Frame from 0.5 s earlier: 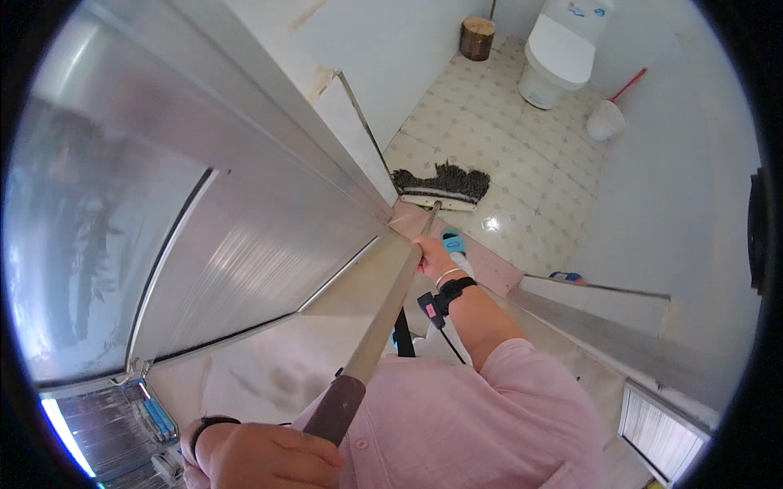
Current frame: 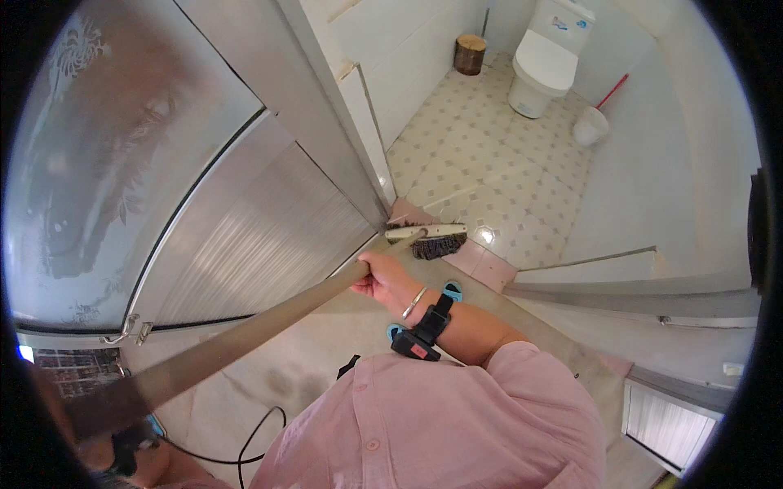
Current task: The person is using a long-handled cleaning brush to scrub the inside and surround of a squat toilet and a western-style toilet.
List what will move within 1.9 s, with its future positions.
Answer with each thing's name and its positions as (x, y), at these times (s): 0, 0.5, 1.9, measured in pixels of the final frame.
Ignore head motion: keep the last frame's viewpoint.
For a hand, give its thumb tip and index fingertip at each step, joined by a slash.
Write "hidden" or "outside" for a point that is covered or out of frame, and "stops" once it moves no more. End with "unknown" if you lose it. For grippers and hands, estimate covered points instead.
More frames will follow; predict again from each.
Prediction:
long-handled mop with dark strings: (336, 284) (357, 222) (494, 116)
right hand: (362, 253)/(358, 260) (355, 218)/(357, 225) (490, 122)/(489, 125)

